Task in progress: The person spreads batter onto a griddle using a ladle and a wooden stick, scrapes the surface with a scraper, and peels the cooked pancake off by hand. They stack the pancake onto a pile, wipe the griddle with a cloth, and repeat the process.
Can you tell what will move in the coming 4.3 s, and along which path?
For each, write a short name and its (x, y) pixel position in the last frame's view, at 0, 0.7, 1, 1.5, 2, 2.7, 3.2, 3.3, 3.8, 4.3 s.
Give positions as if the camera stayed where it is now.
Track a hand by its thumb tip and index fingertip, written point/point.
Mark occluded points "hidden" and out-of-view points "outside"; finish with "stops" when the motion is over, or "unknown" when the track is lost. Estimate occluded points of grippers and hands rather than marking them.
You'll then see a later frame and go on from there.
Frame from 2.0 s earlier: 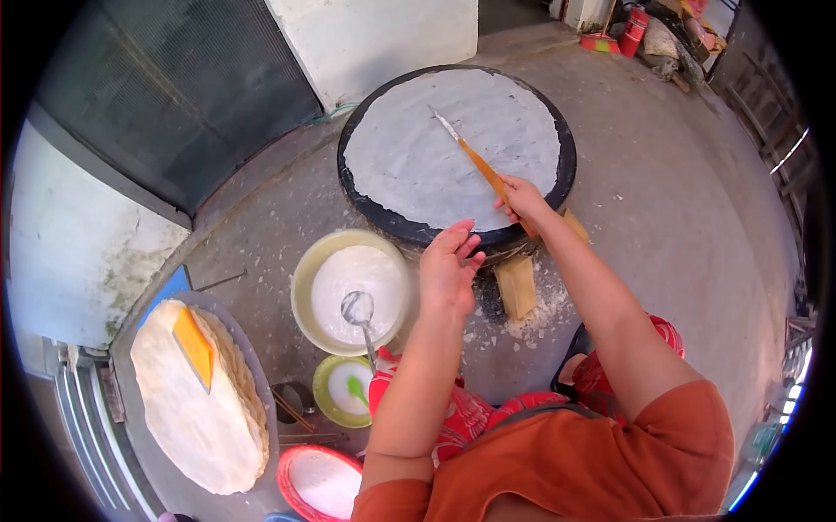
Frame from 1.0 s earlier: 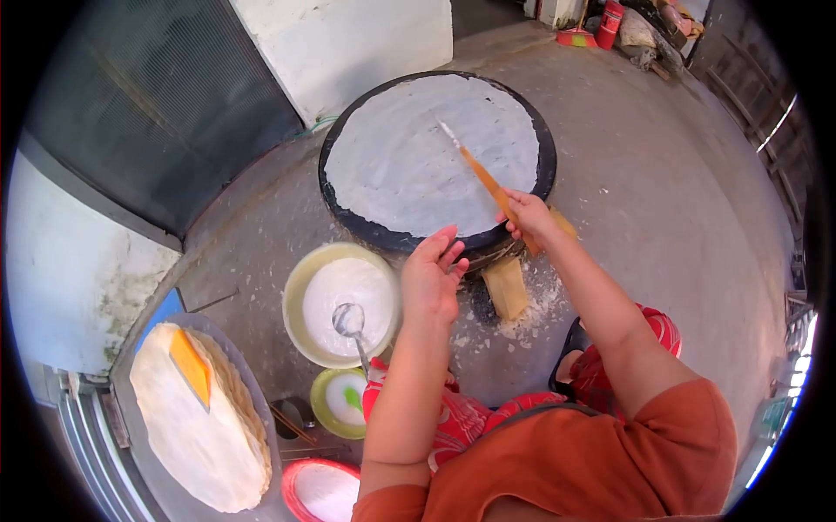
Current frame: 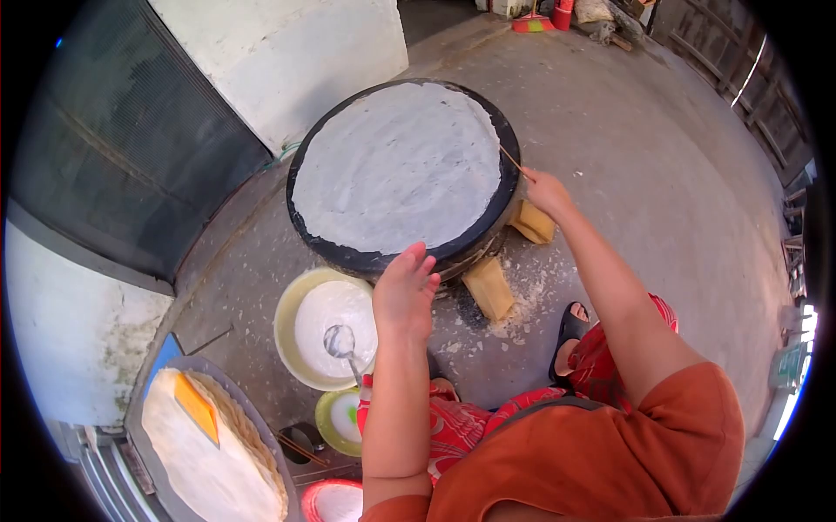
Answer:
long wooden spreading stick: (512, 159) (491, 152) (480, 136) (478, 140) (511, 193) (501, 205) (517, 255) (491, 272) (498, 213) (480, 211)
right hand: (531, 179)/(524, 168) (512, 173)/(504, 168) (513, 167)/(504, 156) (509, 170)/(502, 160) (547, 230)/(534, 217) (542, 252)/(531, 233) (558, 301)/(548, 284) (550, 310)/(537, 294) (521, 248)/(514, 232) (512, 252)/(503, 236)

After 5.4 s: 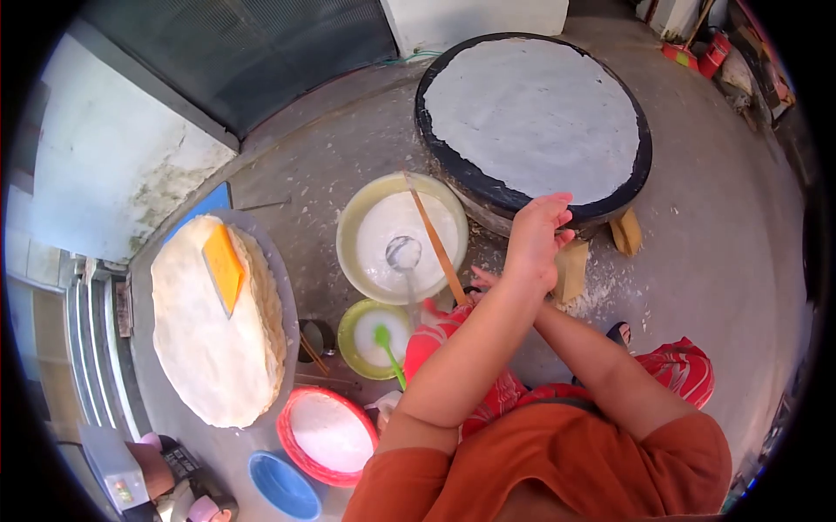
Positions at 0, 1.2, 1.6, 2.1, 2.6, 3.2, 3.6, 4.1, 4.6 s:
orange scraper with metal blade: (223, 268) (211, 238) (542, 288) (645, 104) (614, 84) (640, 99) (649, 105) (633, 85) (558, 32)
left hand: (558, 201)/(564, 194) (208, 276)/(210, 275) (495, 318)/(514, 292) (497, 329)/(478, 298) (509, 282)/(496, 258) (506, 278)/(496, 251) (504, 268)/(493, 247) (498, 252)/(488, 236) (483, 236)/(468, 228)
right hand: (477, 293)/(470, 268) (555, 328)/(554, 314) (574, 284)/(578, 256) (662, 121)/(658, 103) (633, 93)/(624, 82) (652, 96)/(653, 81) (659, 101)/(666, 91) (642, 80)/(650, 67) (571, 26)/(561, 13)

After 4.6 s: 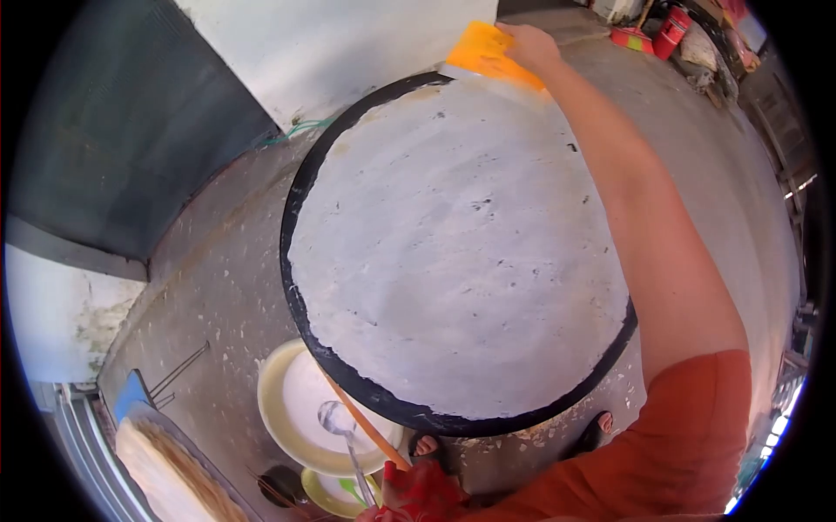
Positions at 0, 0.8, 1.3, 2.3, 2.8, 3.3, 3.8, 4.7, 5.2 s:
orange scraper with metal blade: (494, 59) (485, 464) (691, 277) (561, 472) (511, 446) (455, 408) (490, 355) (599, 500) outside
large thin pancake: (457, 245) (457, 245) (457, 245) (457, 245) (482, 227) (488, 207) (529, 196) (451, 321) hidden
left hand: outside/(386, 513) outside outside (450, 464)/(453, 446) (466, 385)/(462, 374) (447, 337)/(437, 323) (541, 374)/(544, 359) (326, 426)/(322, 419) unknown
right hand: (516, 47)/(499, 26) (457, 503)/(460, 494) (683, 271)/(693, 251) (590, 477)/(580, 478) (548, 468)/(539, 465) (507, 439)/(501, 434) (544, 380)/(536, 371) (650, 465)/(636, 455) unknown

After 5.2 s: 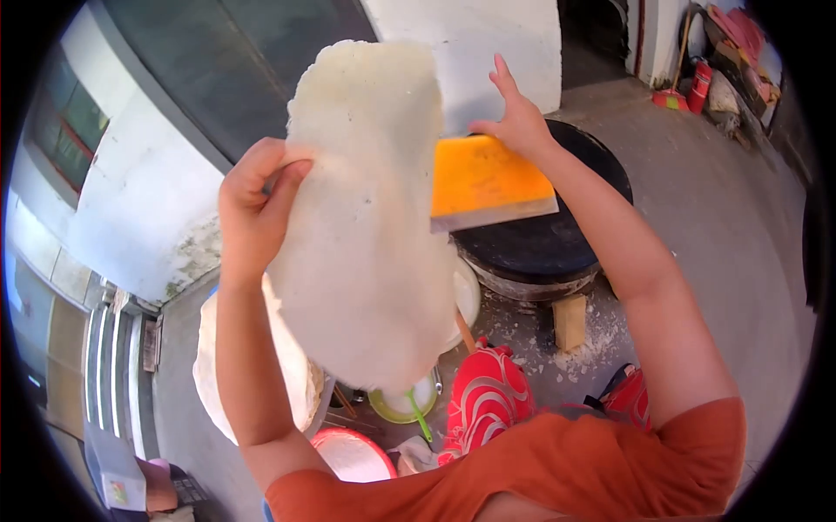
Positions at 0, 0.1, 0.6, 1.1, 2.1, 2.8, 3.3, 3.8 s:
orange scraper with metal blade: (489, 180) (454, 172) (286, 177) (370, 361) (323, 335) (283, 360) stops
large thin pancake: (363, 215) (333, 245) (210, 215) (246, 367) stops
off-white cloth: (415, 454) (415, 454) (415, 454) (415, 454) (415, 454) (415, 454) (436, 455) (484, 454)
left hand: (305, 168)/(304, 164) (264, 200)/(265, 197) (132, 277)/(133, 273) (249, 439)/(246, 431) (331, 383)/(330, 375) (366, 426)/(367, 422) (440, 446)/(432, 431) (432, 499)/(439, 483)
right hand: (477, 122)/(489, 78) (443, 112)/(449, 77) (206, 112)/(210, 104) (322, 322)/(301, 302) (346, 342)/(342, 334) (543, 338)/(538, 337) (566, 377)/(559, 376) (498, 471)/(489, 446)

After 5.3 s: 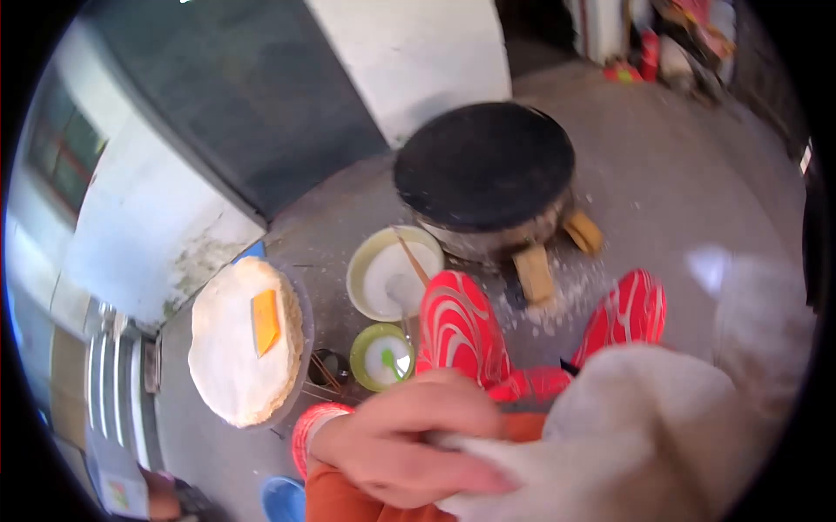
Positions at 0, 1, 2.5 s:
off-white cloth: (640, 437) (679, 418) (421, 372)
left hand: (464, 469)/(500, 469) (590, 484)/(645, 456) (418, 372)/(425, 356)
right hand: (689, 433)/(619, 474) (717, 433)/(634, 490) (469, 428)/(438, 396)

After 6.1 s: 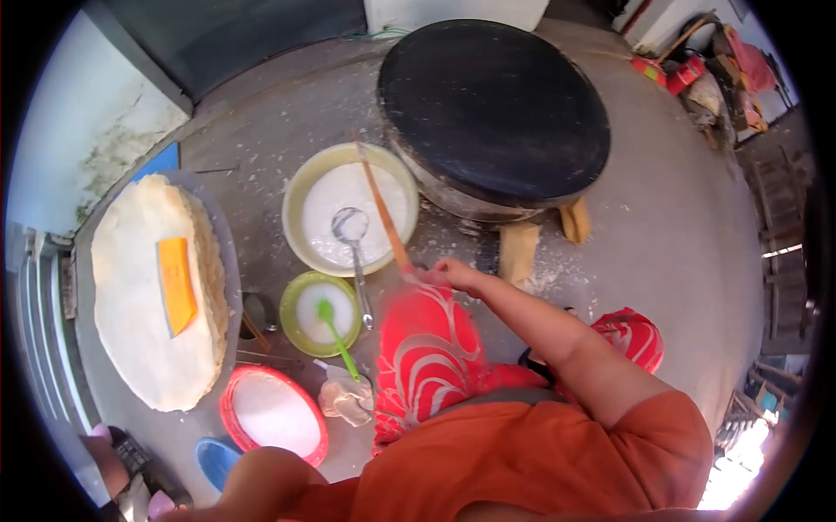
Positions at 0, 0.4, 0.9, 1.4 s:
long wooden spreading stick: (383, 213) (388, 204) (354, 281) (345, 291)
green plastic brush: (336, 334) (336, 334) (327, 322) (320, 320)
right hand: (425, 275)/(429, 277) (408, 259)/(409, 256) (396, 267)/(385, 261) (380, 275)/(376, 273)

